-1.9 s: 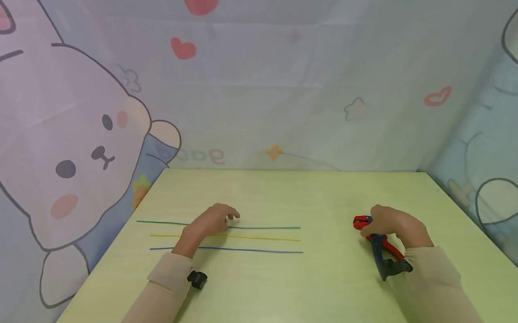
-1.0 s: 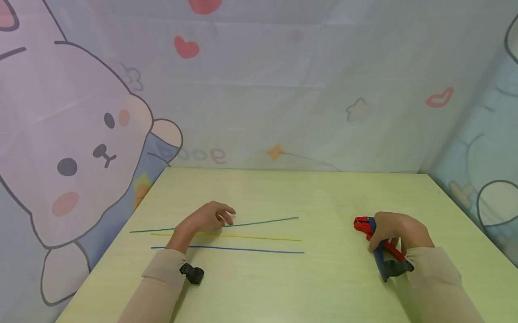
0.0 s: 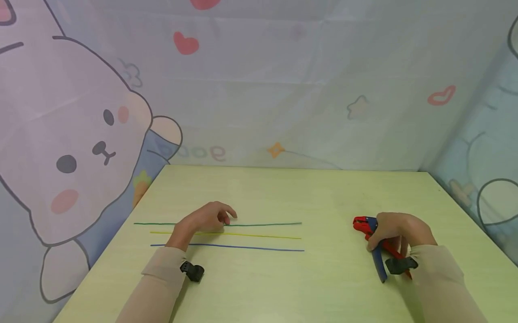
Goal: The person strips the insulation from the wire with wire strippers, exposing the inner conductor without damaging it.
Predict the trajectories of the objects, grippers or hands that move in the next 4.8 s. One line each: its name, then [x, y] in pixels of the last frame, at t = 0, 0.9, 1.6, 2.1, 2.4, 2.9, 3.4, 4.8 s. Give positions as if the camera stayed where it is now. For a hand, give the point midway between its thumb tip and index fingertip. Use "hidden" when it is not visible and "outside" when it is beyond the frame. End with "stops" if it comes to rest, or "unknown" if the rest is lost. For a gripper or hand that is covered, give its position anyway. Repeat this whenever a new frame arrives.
red and blue wire stripper: [376, 239] [367, 219] [349, 206] [338, 206] [335, 205] [330, 209] stops
green wire: [218, 225] [215, 223] [216, 220] [216, 212] [215, 210] [218, 208] [221, 207] [228, 205]
left hand: [228, 219] [227, 218] [228, 215] [226, 207] [226, 206] [228, 204] [229, 204] [233, 203]
right hand: [364, 235] [351, 219] [335, 201] [324, 206] [322, 206] [317, 220] stops

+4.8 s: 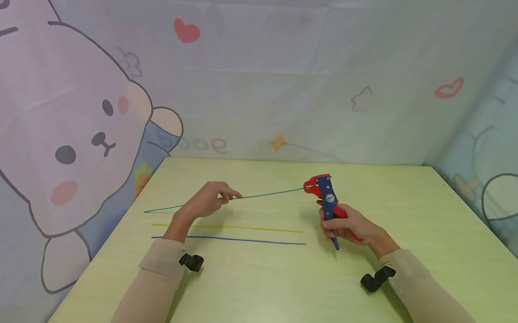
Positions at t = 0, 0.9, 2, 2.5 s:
right hand: [318, 217] [318, 214] [324, 207] [324, 207]

